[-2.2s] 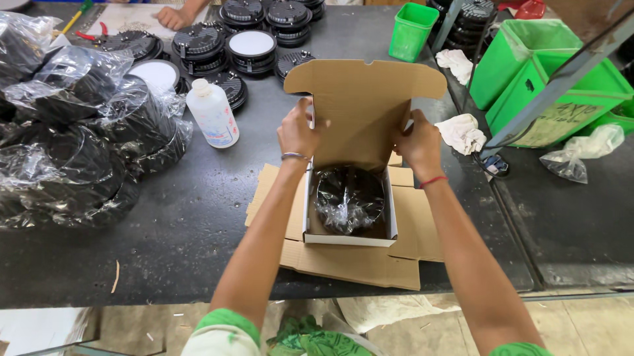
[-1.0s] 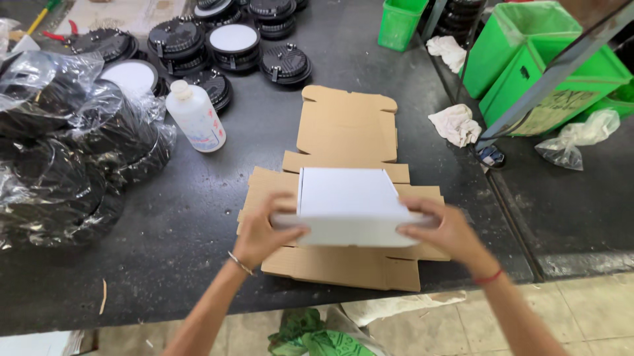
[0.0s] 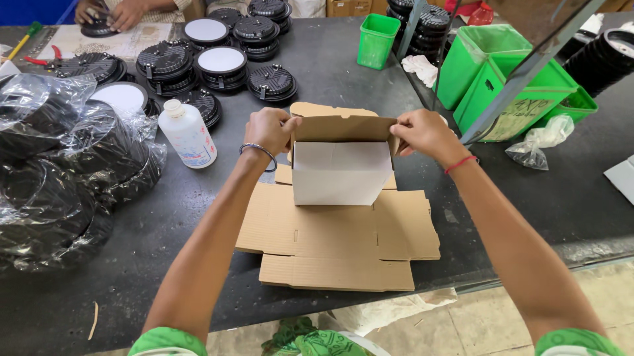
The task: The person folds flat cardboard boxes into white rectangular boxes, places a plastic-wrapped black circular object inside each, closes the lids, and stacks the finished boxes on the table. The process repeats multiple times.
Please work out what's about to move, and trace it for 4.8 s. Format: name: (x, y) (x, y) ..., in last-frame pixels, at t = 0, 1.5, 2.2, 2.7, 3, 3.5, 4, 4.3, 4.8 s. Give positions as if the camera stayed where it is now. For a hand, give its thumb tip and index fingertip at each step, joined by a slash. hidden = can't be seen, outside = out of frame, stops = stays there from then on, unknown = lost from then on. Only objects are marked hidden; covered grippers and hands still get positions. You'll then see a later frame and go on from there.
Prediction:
white cardboard box: (342, 166) (342, 173) (382, 192) (551, 213) (551, 206) (589, 198) (598, 198) stops
left hand: (300, 120)/(293, 126) (308, 181)/(300, 169) (354, 207)/(357, 160) (515, 254)/(546, 225) (548, 250)/(543, 218) (594, 242)/(597, 209) (544, 207)/(542, 178) (447, 259)/(446, 251) (345, 283)/(343, 274)
right hand: (394, 128)/(397, 135) (388, 185)/(391, 165) (463, 248)/(461, 232) outside outside outside (472, 332)/(473, 319) (430, 310)/(430, 298) (447, 310)/(449, 294)

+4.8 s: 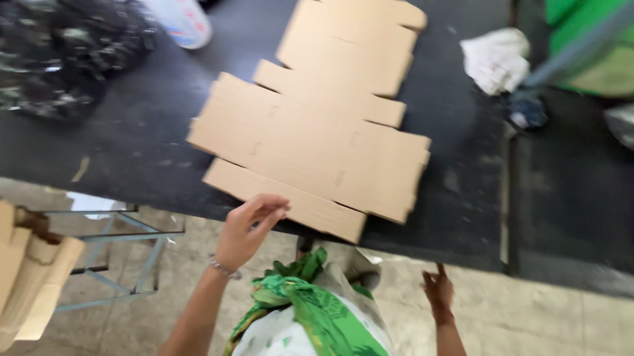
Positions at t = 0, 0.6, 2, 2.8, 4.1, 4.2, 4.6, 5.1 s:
white cardboard box: (319, 119) (306, 121) (291, 110) (312, 136) (299, 108) (289, 125) (281, 132) (273, 122)
left hand: (277, 212)/(281, 202) (225, 144)/(207, 121) (275, 161)/(273, 128) (283, 104)/(279, 90) (276, 135)/(277, 118) (266, 182)/(267, 161) (259, 205)/(259, 173) (219, 183)/(222, 159)
right hand: (421, 269)/(434, 256) (400, 215)/(432, 213) (290, 174)/(324, 148) (368, 145)/(382, 132) (346, 209)/(342, 208) (299, 228)/(309, 220) (271, 235)/(278, 215) (296, 201)/(287, 187)

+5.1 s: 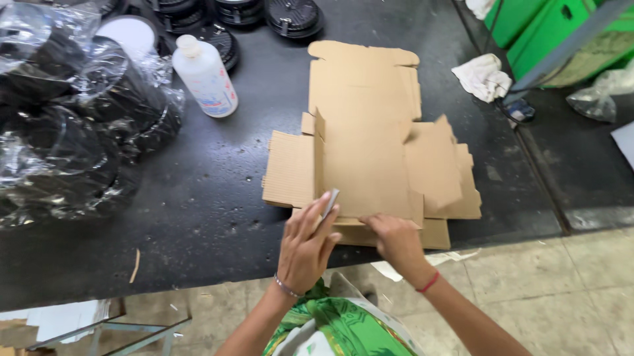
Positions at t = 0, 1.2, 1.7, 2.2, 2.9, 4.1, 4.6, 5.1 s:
white cardboard box: (365, 158) (371, 161) (368, 162) (369, 164) (372, 165) (366, 167) (370, 171) (375, 169)
left hand: (327, 229)/(321, 205) (314, 124)/(325, 129) (313, 108)/(325, 114) (311, 105)/(329, 118) (338, 136)/(330, 126) (318, 182)/(310, 155) (320, 187)/(307, 156) (420, 209)/(421, 143)
right hand: (377, 229)/(364, 219) (378, 216)/(366, 206) (373, 215)/(361, 207) (368, 216)/(361, 210) (362, 216)/(339, 199) (347, 216)/(354, 207) (350, 216)/(354, 206) (483, 161)/(464, 158)

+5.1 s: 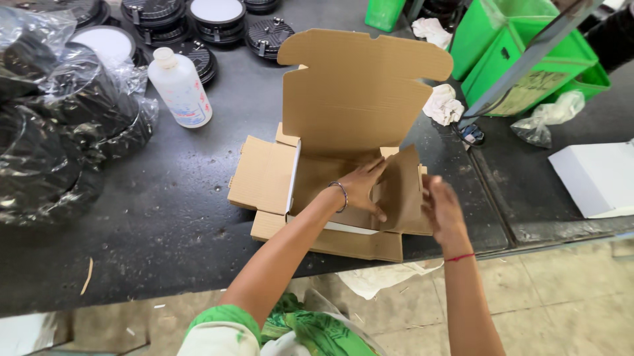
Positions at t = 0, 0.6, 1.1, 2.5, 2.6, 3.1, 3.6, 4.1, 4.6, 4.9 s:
white cardboard box: (342, 183) (336, 180) (339, 177) hidden hidden (338, 179) (337, 173) stops
plastic-wrapped black round object: outside outside outside outside outside outside (335, 180) (333, 172) (335, 178) (335, 178)
left hand: (382, 222)/(384, 160) (376, 194)/(375, 163) (370, 180)/(393, 174) (137, 45)/(112, 30) (0, 2)/outside outside (362, 195)/(344, 187) (355, 174)/(347, 175) (298, 95)/(285, 88) (294, 124)/(292, 102)
right hand: (437, 178)/(423, 175) (364, 186)/(380, 173) (368, 203)/(385, 184) unknown

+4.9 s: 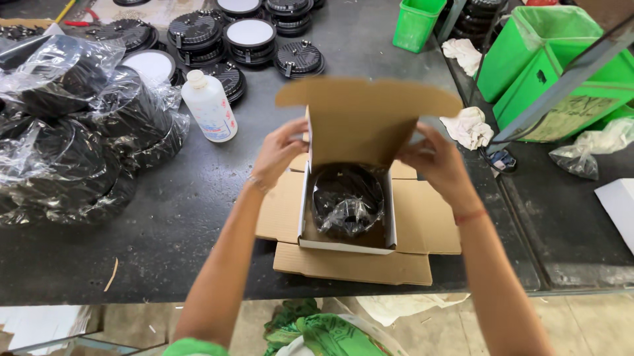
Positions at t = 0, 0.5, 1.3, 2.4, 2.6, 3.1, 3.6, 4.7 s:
white cardboard box: (349, 193) (349, 220) (353, 152) (354, 149) (354, 147) (351, 151) (347, 156) (344, 149)
left hand: (309, 144)/(309, 122) (305, 257)/(307, 217) (317, 126)/(306, 118) (323, 89)/(309, 97) (324, 86)/(311, 95) (321, 97)/(306, 106) (311, 123)/(301, 125) (320, 151)/(310, 129)
right hand: (404, 157)/(407, 130) (397, 264)/(392, 223) (408, 141)/(418, 125) (417, 118)/(417, 115) (418, 116)/(418, 113) (412, 132)/(416, 124) (409, 143)/(413, 130) (391, 167)/(406, 166)

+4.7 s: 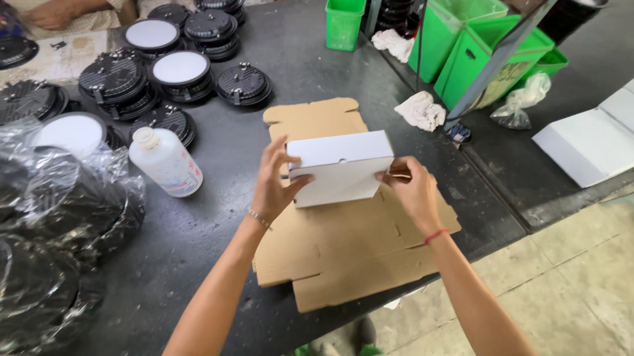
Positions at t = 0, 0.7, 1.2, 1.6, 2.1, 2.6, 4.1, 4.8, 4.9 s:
white cardboard box: (339, 168) (432, 169) (604, 141) (615, 137) (618, 135) (582, 138) stops
flat cardboard box blank: (347, 225) (347, 225) (347, 225) (347, 225) (347, 225) (350, 203) (341, 209) (348, 211) (343, 202)
left hand: (311, 176)/(295, 157) (438, 229)/(456, 214) (483, 226)/(493, 198) (413, 221)/(402, 198) (390, 235)/(377, 217) (283, 267)/(246, 264) (336, 249)/(315, 223) (306, 196)/(289, 192) (306, 200)/(288, 189)
right hand: (383, 171)/(395, 165) (496, 209)/(454, 202) outside (592, 176)/outside (583, 167)/(630, 150) (468, 207)/(479, 190) (359, 257)/(369, 225) (380, 191)/(385, 177) (374, 195)/(383, 173)

